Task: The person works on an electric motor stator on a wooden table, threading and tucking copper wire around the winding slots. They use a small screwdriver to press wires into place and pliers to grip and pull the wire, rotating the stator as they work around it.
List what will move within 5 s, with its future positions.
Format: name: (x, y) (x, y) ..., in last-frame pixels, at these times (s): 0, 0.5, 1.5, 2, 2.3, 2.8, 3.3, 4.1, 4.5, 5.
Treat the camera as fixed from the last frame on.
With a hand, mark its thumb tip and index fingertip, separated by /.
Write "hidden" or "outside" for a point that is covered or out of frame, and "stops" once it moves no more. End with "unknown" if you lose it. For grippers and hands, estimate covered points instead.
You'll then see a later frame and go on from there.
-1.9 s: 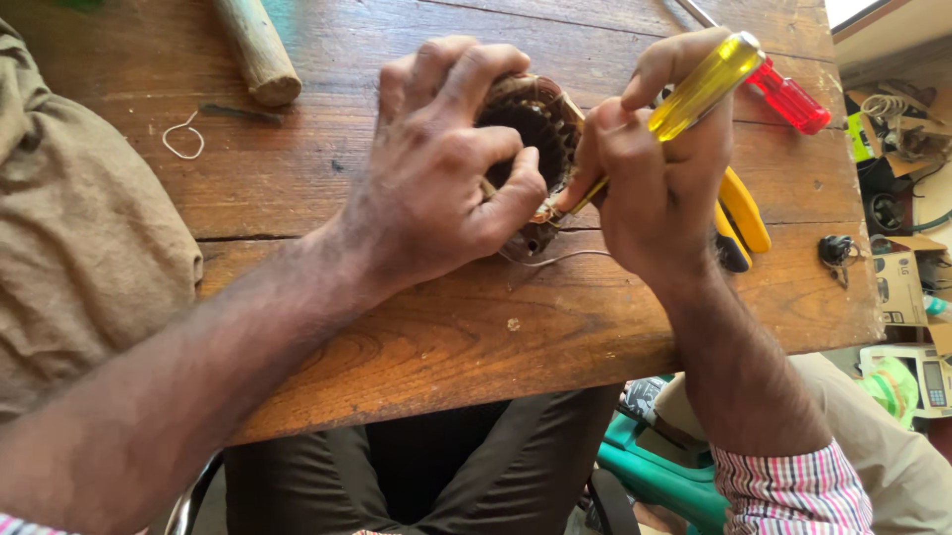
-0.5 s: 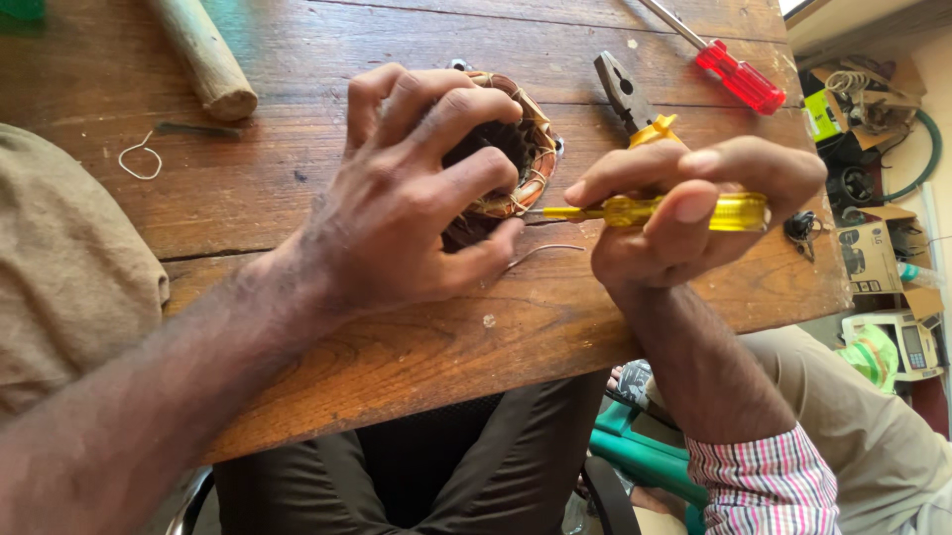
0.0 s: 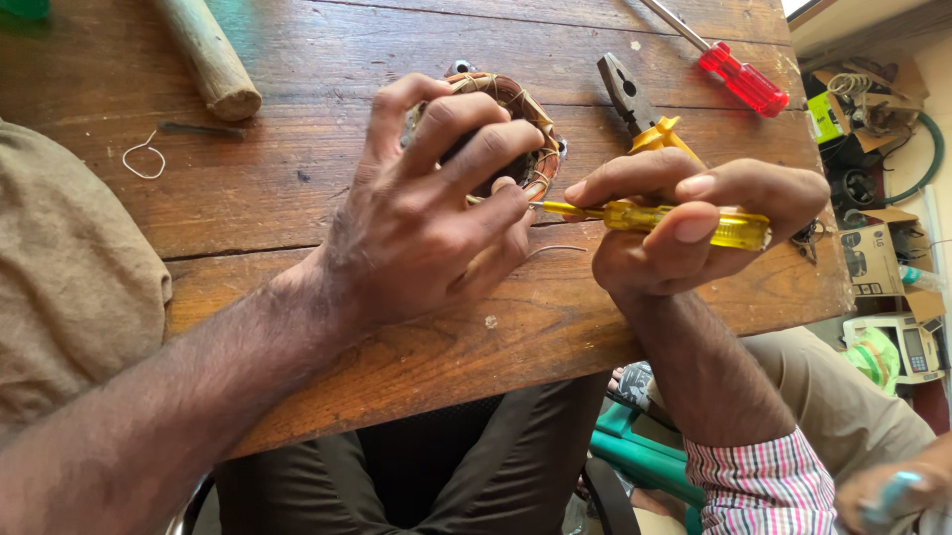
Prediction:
small yellow screwdriver: (649, 218) (649, 184) (645, 168) (632, 167) (590, 133) (611, 137) (517, 105) (559, 271) (646, 229) (624, 280)
left hand: (527, 212)/(508, 196) (515, 229)/(508, 184) (514, 221)/(501, 177) (511, 225)/(498, 179) (512, 221)/(498, 177) (514, 226)/(497, 189) (509, 235)/(509, 165) (516, 234)/(496, 168) (509, 238)/(499, 169) (513, 231)/(519, 189)
right hand: (700, 234)/(712, 174) (707, 153)/(699, 125) (689, 135)/(679, 127) (653, 102)/(657, 108) (588, 65)/(599, 91) (620, 88)/(654, 38) (490, 61)/outside (564, 301)/(586, 304) (675, 224)/(731, 189) (645, 292)/(714, 304)

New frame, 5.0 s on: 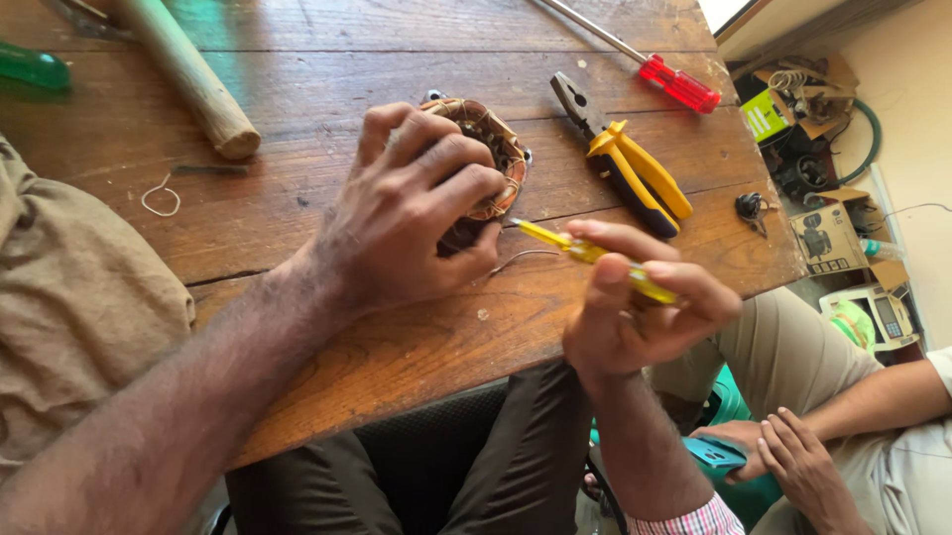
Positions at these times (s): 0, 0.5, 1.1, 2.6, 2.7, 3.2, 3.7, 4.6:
small yellow screwdriver: (592, 257) (546, 291) (543, 294) (538, 293) (543, 290) (614, 261) (558, 286) (559, 283)
left hand: (493, 229)/(494, 192) (494, 232)/(479, 199) (489, 233)/(470, 206) (488, 237)/(466, 211) (487, 233)/(467, 210) (488, 225)/(473, 206) (485, 232)/(477, 206) (499, 224)/(498, 211)
right hand: (610, 264)/(668, 268) (530, 286)/(549, 273) (528, 291)/(540, 264) (527, 286)/(537, 264) (533, 283)/(543, 257) (599, 251)/(598, 224) (547, 281)/(548, 257) (551, 280)/(554, 253)

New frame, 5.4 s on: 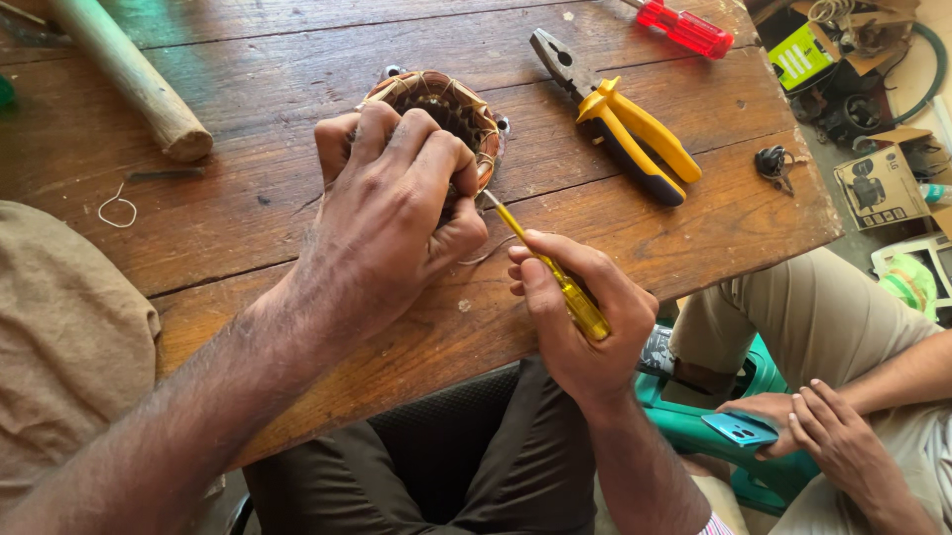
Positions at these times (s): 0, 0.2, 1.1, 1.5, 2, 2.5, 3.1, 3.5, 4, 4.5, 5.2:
left hand: (467, 197)/(458, 180) (465, 195)/(459, 180) (466, 210)/(461, 167) (467, 199)/(461, 182) (438, 180)/(428, 173) (433, 196)/(433, 193) (433, 187)/(428, 179) (430, 180)/(419, 182) (429, 178)/(419, 177) (428, 178)/(420, 176) (431, 173)/(426, 169)
right hand: (536, 260)/(536, 231) (529, 266)/(531, 236) (512, 272)/(508, 245) (511, 272)/(508, 243) (514, 269)/(513, 243) (513, 275)/(507, 247) (520, 264)/(524, 243) (520, 268)/(521, 245) (516, 271)/(513, 248) (514, 271)/(512, 245) (538, 257)/(526, 228)

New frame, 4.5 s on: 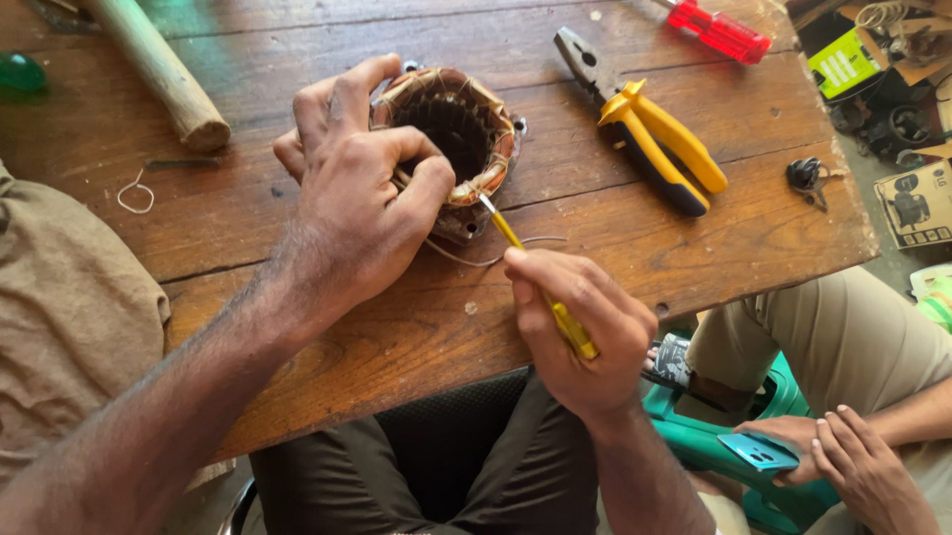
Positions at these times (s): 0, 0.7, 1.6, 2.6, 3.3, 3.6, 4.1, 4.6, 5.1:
small yellow screwdriver: (538, 276) (554, 267) (556, 271) (552, 270) (553, 270) (556, 269) (525, 281) (538, 257) (525, 265)
left hand: (441, 177)/(433, 174) (444, 173)/(439, 168) (451, 178)/(448, 151) (477, 216)/(474, 179) (477, 213)/(472, 197) (479, 216)/(476, 196) (476, 217)/(474, 186) (479, 213)/(473, 193) (455, 218)/(471, 181)
right hand: (522, 277)/(521, 251) (548, 264)/(537, 233) (555, 262)/(546, 236) (551, 262)/(541, 233) (554, 260)/(542, 232) (556, 259)/(544, 228) (505, 288)/(498, 263) (533, 261)/(526, 219) (497, 252)/(500, 250)

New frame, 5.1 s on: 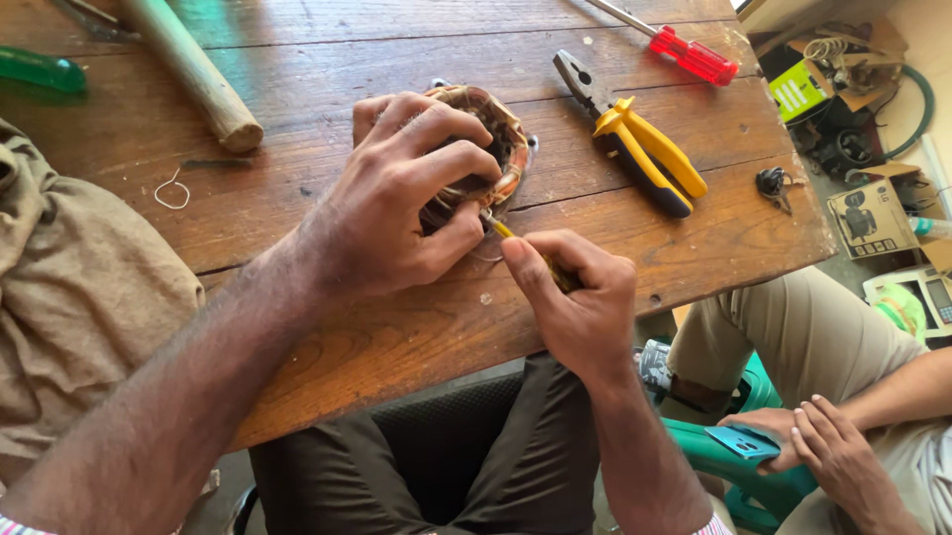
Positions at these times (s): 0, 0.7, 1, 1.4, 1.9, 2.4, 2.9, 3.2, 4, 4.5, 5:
motor stator with copper windings: (469, 153) (474, 169) (478, 139) stops
small yellow screwdriver: (535, 259) (518, 271) (490, 351) (539, 231) (533, 238) (562, 224) (542, 247) (545, 243) (541, 242) (538, 240) (531, 207)
left hand: (475, 215)/(490, 182) (466, 239)/(480, 212) (472, 209)/(485, 191) (481, 197)/(485, 173) (481, 201)/(492, 172) (484, 197)/(480, 179) (479, 201)/(489, 176) (483, 202)/(492, 180) (482, 198)/(494, 178) (481, 197)/(490, 183) (481, 196)/(494, 156)
right hand: (510, 247)/(511, 246) (471, 269)/(509, 261) (445, 366)/(493, 344) (504, 210)/(523, 176) (500, 215)/(506, 197) (531, 212)/(544, 187) (518, 222)/(523, 199) (523, 218)/(528, 199) (522, 223)/(529, 206) (519, 222)/(527, 203) (537, 181)/(524, 171)

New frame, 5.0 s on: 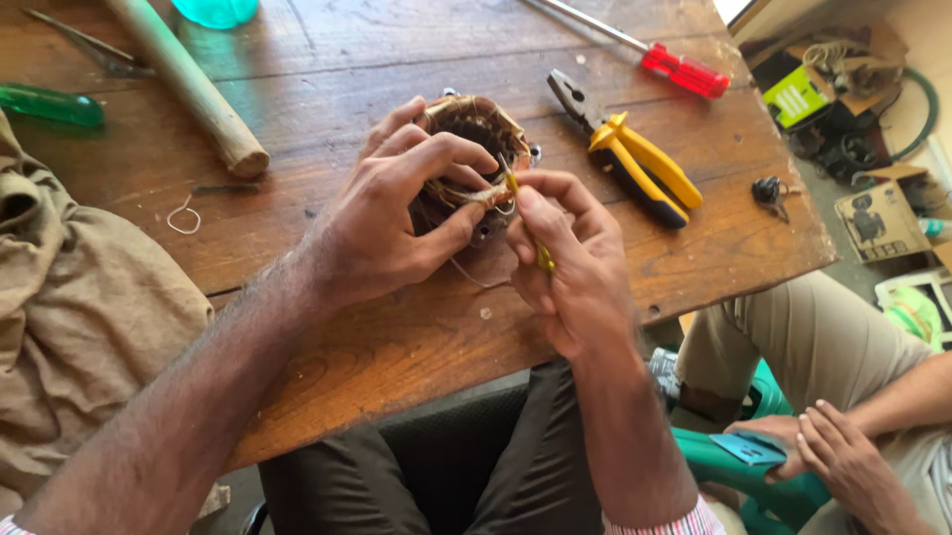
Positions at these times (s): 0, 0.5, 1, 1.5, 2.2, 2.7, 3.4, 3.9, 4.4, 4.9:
small yellow screwdriver: (528, 223) (517, 224) (617, 229) (605, 223) (537, 257) (530, 266) (577, 225) (569, 237) (565, 236) (558, 246)
left hand: (479, 215)/(490, 176) (490, 194)/(493, 189) (499, 172)/(491, 163) (465, 195)/(442, 189) (469, 146)/(430, 158) (480, 89)/(427, 104) (475, 197)/(467, 181) (497, 160)/(501, 150) (485, 121)/(481, 144) (494, 126)/(490, 143)
right hand: (533, 198)/(520, 188) (520, 224)/(504, 193) (603, 217)/(609, 190) (602, 211)/(606, 191) (513, 244)/(513, 215) (502, 259)/(502, 228) (561, 216)/(568, 195) (548, 222)/(551, 203) (546, 224)/(549, 206) (539, 232)/(540, 213)

